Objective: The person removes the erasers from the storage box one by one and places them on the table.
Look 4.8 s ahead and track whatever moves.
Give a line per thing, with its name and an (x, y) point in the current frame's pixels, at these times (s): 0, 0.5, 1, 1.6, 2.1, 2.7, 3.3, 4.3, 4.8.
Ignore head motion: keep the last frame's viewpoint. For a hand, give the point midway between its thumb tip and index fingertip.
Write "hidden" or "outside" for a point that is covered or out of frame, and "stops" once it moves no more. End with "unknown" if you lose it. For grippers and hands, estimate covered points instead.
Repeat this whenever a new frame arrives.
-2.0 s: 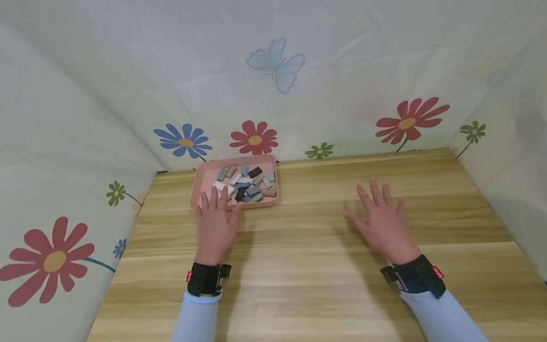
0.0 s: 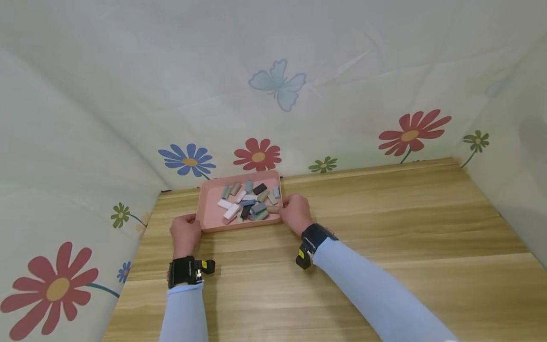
pink plastic storage tray: (240, 201) (247, 203) (266, 201) (273, 200) stops
tan eraser: (273, 209) (273, 209) (273, 209) (273, 209) (286, 206) (299, 203) (349, 170) hidden hidden
left hand: (204, 217) (210, 217) (229, 215) (234, 211) stops
right hand: (283, 207) (290, 206) (309, 205) (315, 196) (304, 210) (302, 203) (346, 170) (355, 180) (320, 176)

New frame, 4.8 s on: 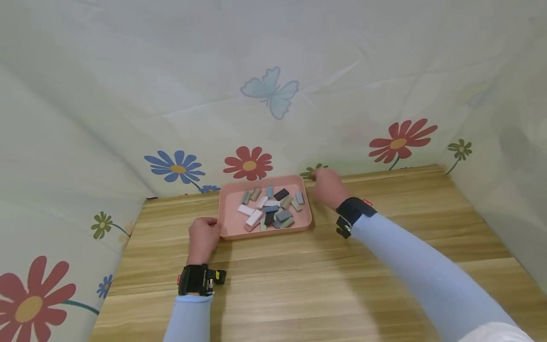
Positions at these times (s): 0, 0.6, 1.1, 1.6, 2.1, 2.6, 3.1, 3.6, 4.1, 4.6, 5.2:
blue-gray eraser with olive side: (286, 202) hidden hidden hidden hidden (305, 179) (359, 171) (357, 188) stops
right hand: (312, 182) (284, 196) (283, 201) (285, 201) (286, 201) (305, 179) (357, 174) (357, 184) (357, 186) (361, 186) (306, 188)

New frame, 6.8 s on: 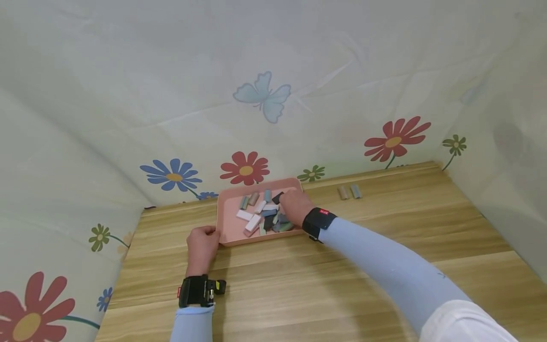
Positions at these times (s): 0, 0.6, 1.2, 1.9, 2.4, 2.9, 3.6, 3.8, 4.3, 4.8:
right hand: (288, 205) (286, 207) (354, 173) (372, 185) (367, 186) (357, 173) (288, 199) (278, 209) (283, 217) (284, 219)

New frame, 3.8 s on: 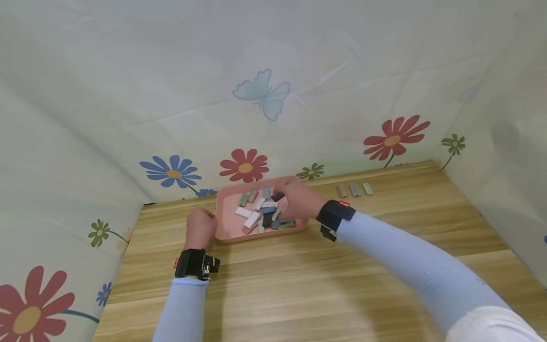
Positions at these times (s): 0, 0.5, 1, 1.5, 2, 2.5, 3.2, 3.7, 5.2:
slate gray eraser: hidden hidden hidden hidden (286, 217) (326, 177) (385, 183) (381, 186) (380, 186)
right hand: (277, 207) (282, 215) (283, 217) (283, 215) (284, 209) (324, 178) (387, 177) (383, 180) (304, 185)

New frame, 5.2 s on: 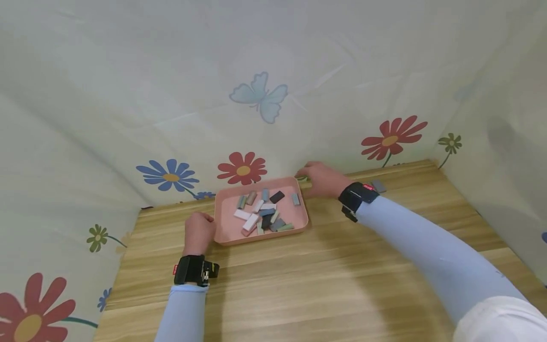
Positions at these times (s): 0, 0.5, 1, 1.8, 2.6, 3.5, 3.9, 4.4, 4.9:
black eraser: (277, 197) (277, 197) (274, 198) (275, 200) (285, 186) (391, 172) (393, 180) stops
right hand: (302, 187) (282, 198) (276, 199) (277, 203) (287, 188) (389, 173) (395, 181) stops

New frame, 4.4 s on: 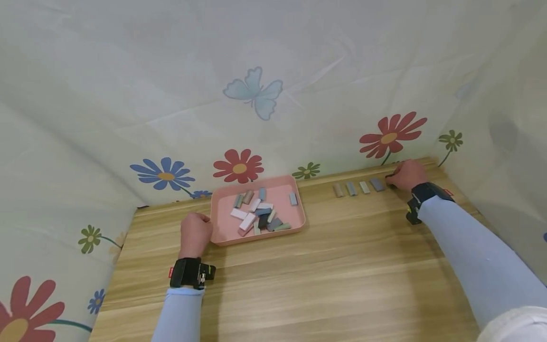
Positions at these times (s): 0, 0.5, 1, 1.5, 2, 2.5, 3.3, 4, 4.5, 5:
purple-gray eraser with green side: (283, 227) (283, 227) (283, 227) (283, 227) (280, 227) (277, 226) (292, 205) (398, 193) (400, 198) (403, 198)
right hand: (390, 181) (394, 181) (343, 178) (285, 220) (279, 226) (282, 222) (297, 206) (398, 189) (403, 194) (407, 192)

